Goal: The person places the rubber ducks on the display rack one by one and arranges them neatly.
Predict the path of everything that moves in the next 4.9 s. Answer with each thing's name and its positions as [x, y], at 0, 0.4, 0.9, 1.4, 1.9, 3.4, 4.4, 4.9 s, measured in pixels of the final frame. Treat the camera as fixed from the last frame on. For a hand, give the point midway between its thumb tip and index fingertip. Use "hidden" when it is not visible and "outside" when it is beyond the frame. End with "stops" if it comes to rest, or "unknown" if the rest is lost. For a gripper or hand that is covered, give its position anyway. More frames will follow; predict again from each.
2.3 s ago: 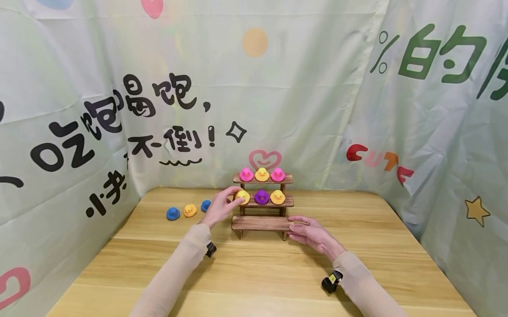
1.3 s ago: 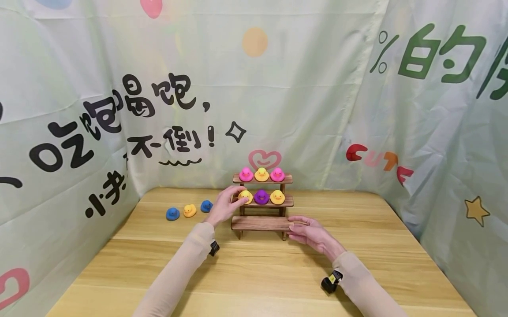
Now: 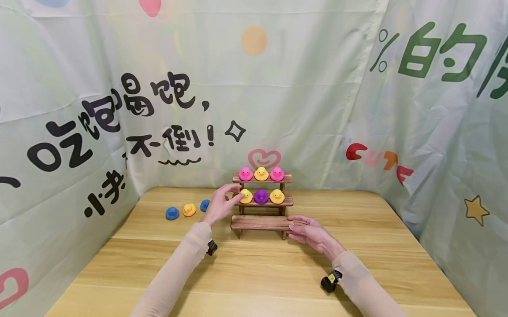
blue rubber duck: [205, 205] [205, 205] [205, 205] [205, 205] [205, 205] [212, 212] [218, 208] [226, 210]
left hand: [247, 191] [237, 188] [226, 189] [218, 195] [214, 200] [218, 211] [224, 207] [231, 209]

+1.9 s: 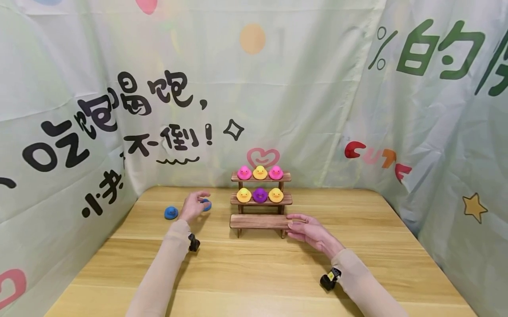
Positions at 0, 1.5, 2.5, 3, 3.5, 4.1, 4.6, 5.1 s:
blue rubber duck: [206, 205] [211, 211] [216, 207] [224, 209] [235, 215] [248, 218] [257, 221] [265, 221]
left hand: [213, 199] [217, 210] [222, 206] [230, 208] [240, 215] [254, 218] [263, 221] [271, 221]

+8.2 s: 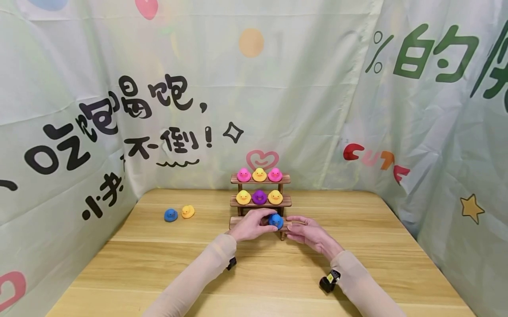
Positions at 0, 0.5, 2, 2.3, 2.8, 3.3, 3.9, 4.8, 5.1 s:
left hand: [282, 221] [274, 221] [223, 204] [212, 201] [196, 200] [189, 204] [192, 211] [197, 216] [197, 217]

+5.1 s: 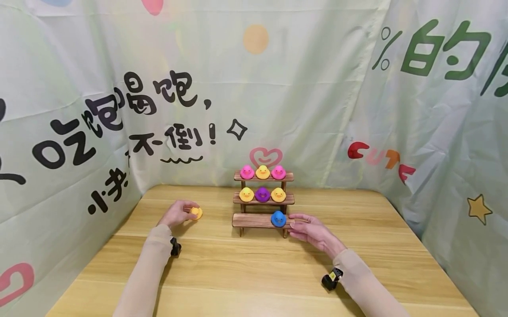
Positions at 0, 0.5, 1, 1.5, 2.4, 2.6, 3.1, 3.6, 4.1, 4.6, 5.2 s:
yellow rubber duck: [196, 213] [197, 213] [200, 210] [212, 213] [228, 214] [232, 214] [243, 215] [251, 216] [257, 217] [261, 217] [262, 218]
left hand: [200, 214] [202, 214] [205, 211] [216, 213] [232, 214] [237, 214] [247, 216] [256, 217] [262, 217] [267, 218] [268, 219]

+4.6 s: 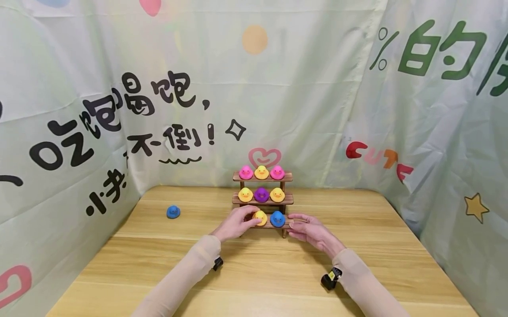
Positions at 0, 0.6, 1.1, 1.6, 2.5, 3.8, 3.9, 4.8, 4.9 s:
left hand: [266, 218] [267, 219] [267, 219] [267, 219] [267, 218] [252, 212] [250, 211] [217, 203] [214, 203]

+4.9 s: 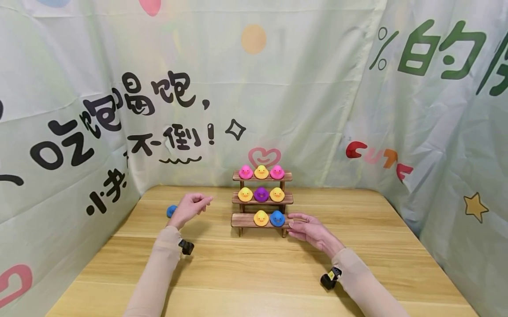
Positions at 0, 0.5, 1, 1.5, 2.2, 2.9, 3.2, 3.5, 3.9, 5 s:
blue rubber duck: [171, 211] [171, 211] [171, 211] [171, 211] [174, 211] [174, 212] [174, 211] [176, 211] [178, 209] [208, 207]
left hand: [214, 202] [195, 200] [182, 198] [176, 204] [177, 207] [179, 208] [179, 209] [180, 208] [183, 205] [212, 205]

